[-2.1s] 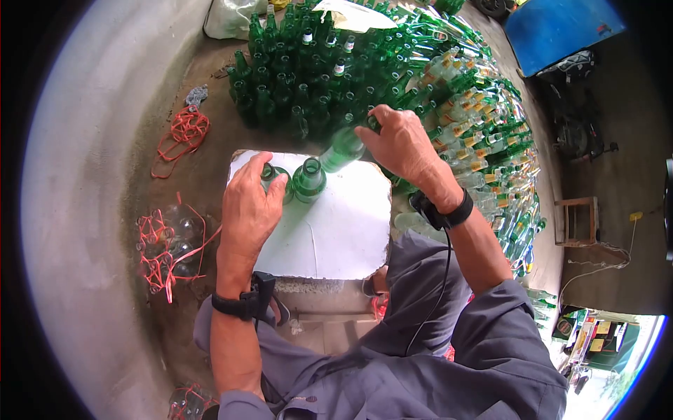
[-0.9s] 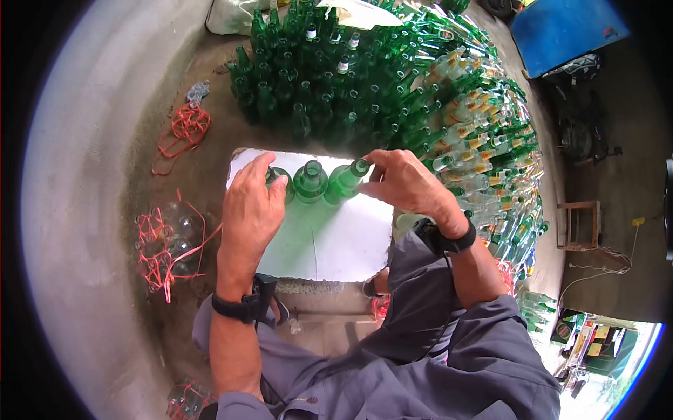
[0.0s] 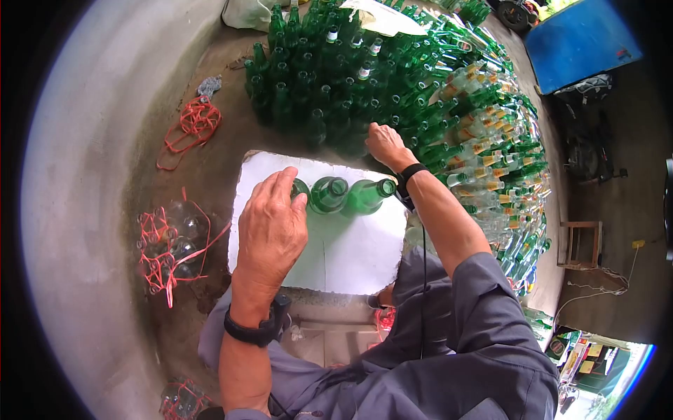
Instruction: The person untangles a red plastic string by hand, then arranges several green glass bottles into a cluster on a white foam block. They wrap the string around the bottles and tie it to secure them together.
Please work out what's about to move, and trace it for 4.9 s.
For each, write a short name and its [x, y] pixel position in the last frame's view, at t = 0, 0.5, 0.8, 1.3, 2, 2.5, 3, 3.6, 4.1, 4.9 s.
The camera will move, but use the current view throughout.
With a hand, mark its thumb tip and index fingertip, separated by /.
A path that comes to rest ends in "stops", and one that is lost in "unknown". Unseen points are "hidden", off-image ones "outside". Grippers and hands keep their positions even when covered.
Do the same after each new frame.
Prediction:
green glass bottle: [361, 144] [382, 151] [412, 164] [403, 261] [297, 236] [295, 233] [300, 235] stops
green glass bottle: hidden hidden hidden hidden hidden hidden hidden [313, 127] [311, 131] [362, 146]
left hand: [299, 198]/[292, 171] [297, 194]/[292, 165] [299, 198]/[289, 166] [304, 195]/[286, 169] [297, 193]/[283, 172] [302, 197]/[283, 171] [299, 197]/[271, 166] [307, 190]/[275, 162] unknown
right hand: [369, 141]/[374, 134] [393, 144]/[405, 144] [437, 159]/[450, 151] [417, 264]/[432, 254] [296, 249]/[316, 241] [288, 253]/[302, 239] [365, 180]/[373, 156] [336, 121]/[315, 110] [326, 125]/[322, 123] [382, 139]/[391, 136]

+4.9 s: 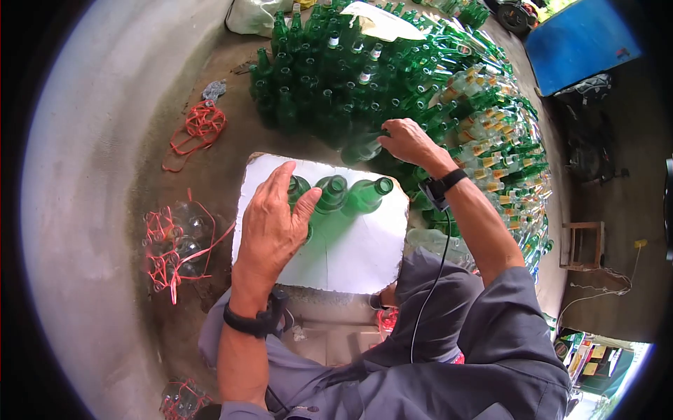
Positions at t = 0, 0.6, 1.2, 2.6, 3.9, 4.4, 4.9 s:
green glass bottle: [306, 231] [306, 231] [306, 231] [306, 241] [315, 254] stops
green glass bottle: [363, 147] [446, 209] [353, 266] [336, 233] [327, 231] stops
left hand: [319, 191]/[290, 164] [320, 196]/[289, 162] [320, 200]/[287, 164] [309, 231]/[280, 177] [304, 198]/[289, 174] [305, 195]/[286, 171] [312, 218]/[293, 185]
right hand: [381, 140]/[390, 137] [465, 199]/[478, 199] [364, 264]/[381, 260] [324, 251]/[338, 222] [355, 239]/[352, 232] [403, 203]/[392, 205] [427, 179]/[418, 178]

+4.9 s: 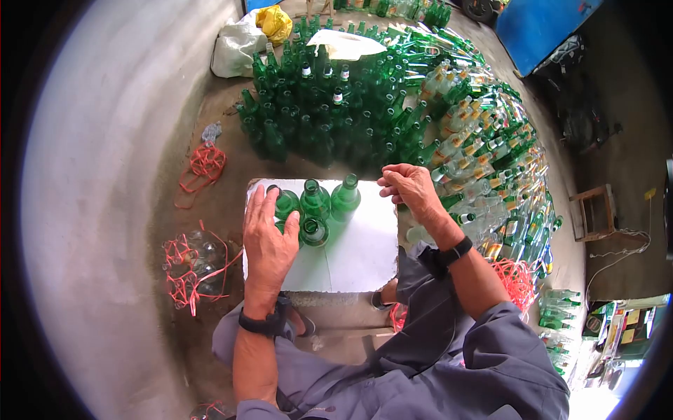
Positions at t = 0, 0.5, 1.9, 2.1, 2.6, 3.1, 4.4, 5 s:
green glass bottle: hidden [318, 140] [351, 143] [379, 159] [360, 228] [342, 228] stops
left hand: [292, 214]/[274, 190] [297, 210]/[276, 183] [296, 202]/[275, 180] [291, 198]/[270, 178] [294, 200]/[273, 178] [295, 201]/[273, 180] [289, 206]/[271, 188] [285, 205]/[272, 188]
right hand: [387, 168]/[382, 171] [337, 135]/[329, 122] [373, 133]/[383, 125] [398, 148]/[414, 146] [375, 220]/[394, 219] [340, 231]/[358, 225] [345, 252]/[349, 239] [362, 226]/[366, 195]

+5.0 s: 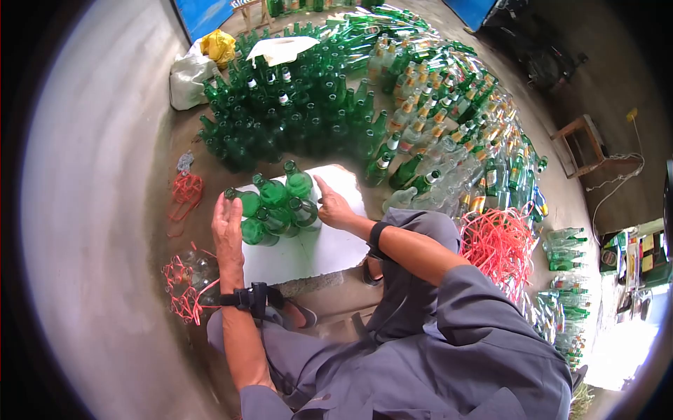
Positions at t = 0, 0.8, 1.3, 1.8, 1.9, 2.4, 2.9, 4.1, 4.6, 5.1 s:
green bottle with white neck label: hidden hidden [376, 170] [373, 173] [375, 173] [376, 164] [359, 205] [296, 256] [269, 260] [263, 257]
left hand: [236, 201]/[229, 191] [219, 203]/[207, 191] [227, 195]/[214, 184] [232, 194]/[220, 184] [231, 194]/[220, 184] [214, 203]/[204, 193] [212, 217]/[207, 209] [298, 260]/[294, 245] [267, 262]/[259, 252] [258, 258]/[249, 249]
right hand: [321, 206]/[319, 178] [365, 147]/[362, 143] [383, 162]/[389, 155] [378, 157]/[389, 162] [380, 155]/[390, 160] [380, 155]/[396, 157] [359, 194]/[386, 190] [306, 264]/[316, 244] [315, 274]/[322, 257] [321, 272]/[325, 259]

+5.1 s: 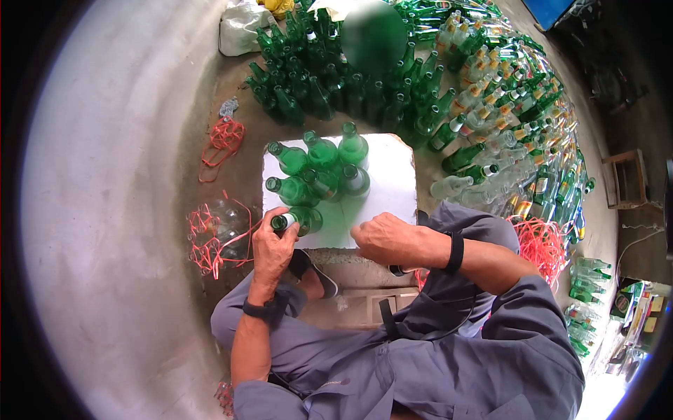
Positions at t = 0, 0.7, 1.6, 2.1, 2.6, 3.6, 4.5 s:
green glass bottle: hidden hidden [427, 119] [423, 123] [423, 134] [389, 203] [313, 214]
left hand: [295, 224]/[287, 212] [288, 215]/[264, 195] [286, 187]/[254, 162] [287, 178]/[258, 155] [282, 174]/[264, 156] [272, 168]/[263, 154] [283, 168]/[272, 156]
right hand: [362, 251]/[370, 238] [370, 247]/[371, 230] [433, 124]/[439, 106] [428, 119]/[434, 110] [426, 121]/[438, 118] [399, 191]/[411, 176] [313, 223]/[326, 210]

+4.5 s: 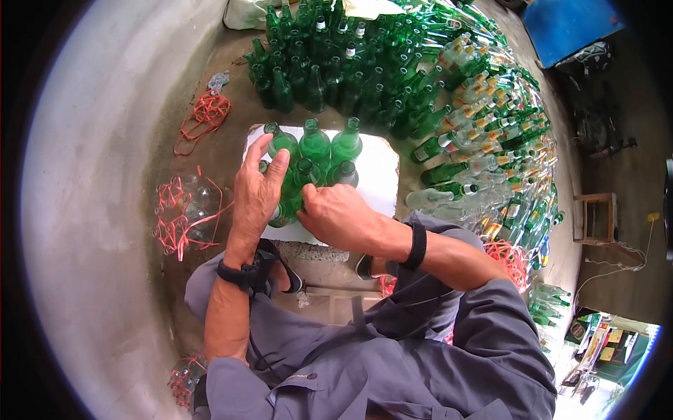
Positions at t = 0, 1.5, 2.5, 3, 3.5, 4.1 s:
green glass bottle: hidden hidden hidden [384, 118] [399, 132] [433, 146]
right hand: [302, 215]/[317, 204] [306, 223]/[319, 212] [400, 108]/[401, 95] [392, 115]/[398, 111] [405, 122]/[416, 123] [451, 130]/[467, 132]

